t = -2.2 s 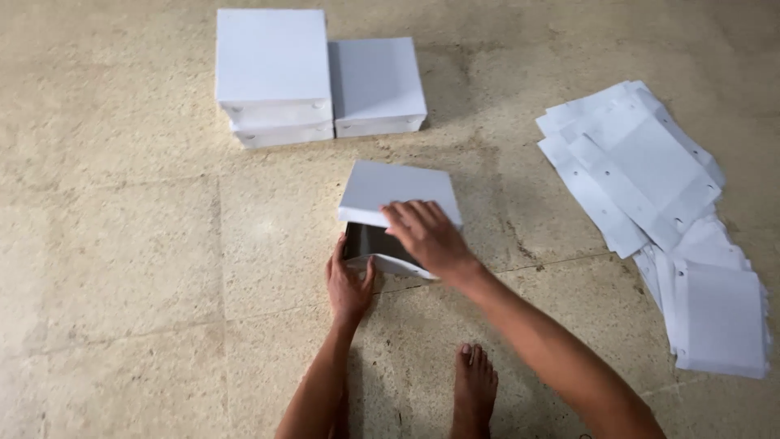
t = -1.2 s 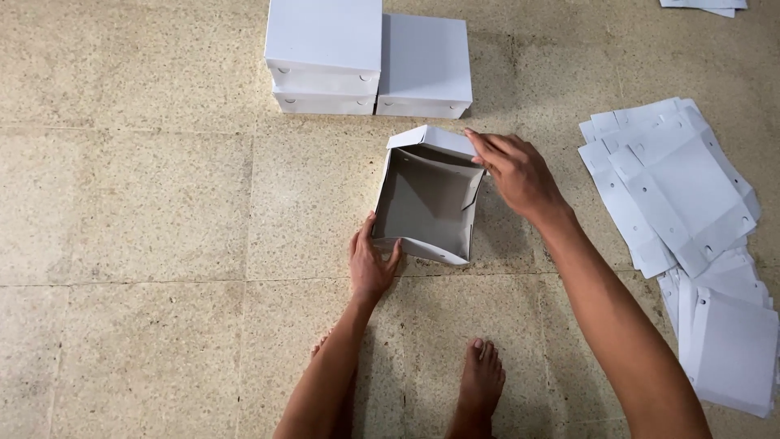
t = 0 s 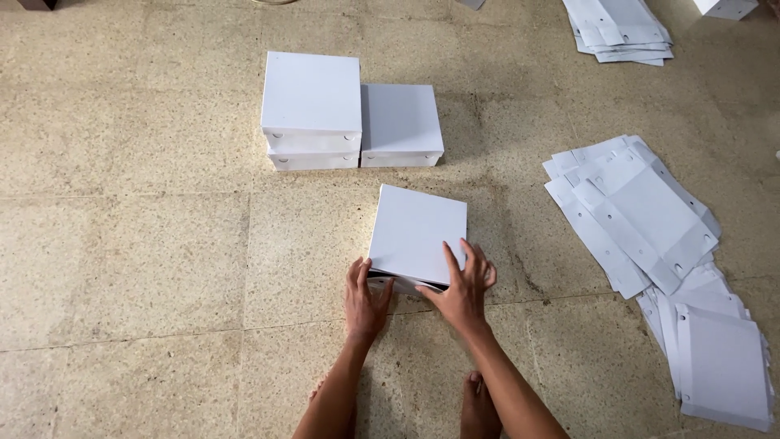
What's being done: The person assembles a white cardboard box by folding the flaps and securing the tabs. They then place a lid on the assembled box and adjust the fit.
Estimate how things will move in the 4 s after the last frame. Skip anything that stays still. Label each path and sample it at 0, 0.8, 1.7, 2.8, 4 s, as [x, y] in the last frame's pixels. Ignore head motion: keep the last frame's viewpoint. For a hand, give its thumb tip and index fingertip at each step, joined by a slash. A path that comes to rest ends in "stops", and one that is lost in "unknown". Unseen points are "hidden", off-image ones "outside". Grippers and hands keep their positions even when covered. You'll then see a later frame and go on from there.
white cardboard box lid: [418, 234] [406, 215] [401, 192] [358, 203] [399, 217]
white cardboard box base: [412, 274] [448, 233] [432, 229] [466, 207] [423, 205]
left hand: [394, 282]/[369, 260] [439, 257]/[418, 222] [394, 224]/[400, 201] [259, 213]/[284, 186] [429, 244]/[424, 220]
right hand: [420, 287]/[443, 245] [434, 257]/[469, 217] [435, 250]/[449, 232] [497, 236]/[512, 234] [458, 238]/[448, 243]

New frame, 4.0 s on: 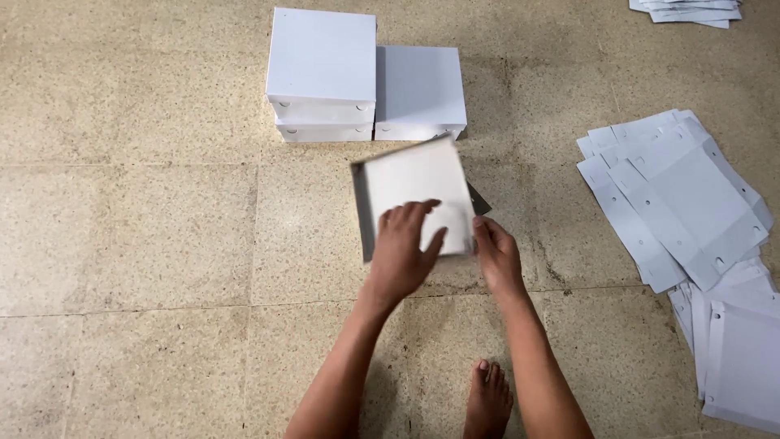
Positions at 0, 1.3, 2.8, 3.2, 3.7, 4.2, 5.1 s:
white cardboard box lid: [413, 199] [408, 175] [386, 196] [379, 195] [381, 195] [403, 198] [478, 163]
left hand: [445, 230]/[441, 204] [443, 243]/[448, 236] [444, 240]/[443, 231] [432, 232]/[431, 223] [429, 236]/[425, 213] [452, 254]/[456, 232] [465, 249]/[468, 248]
right hand: [478, 224]/[465, 228] [447, 237]/[448, 235] [442, 239]/[447, 236] [432, 246]/[427, 233] [429, 253]/[436, 224] [454, 227]/[432, 231] [477, 225]/[482, 205]

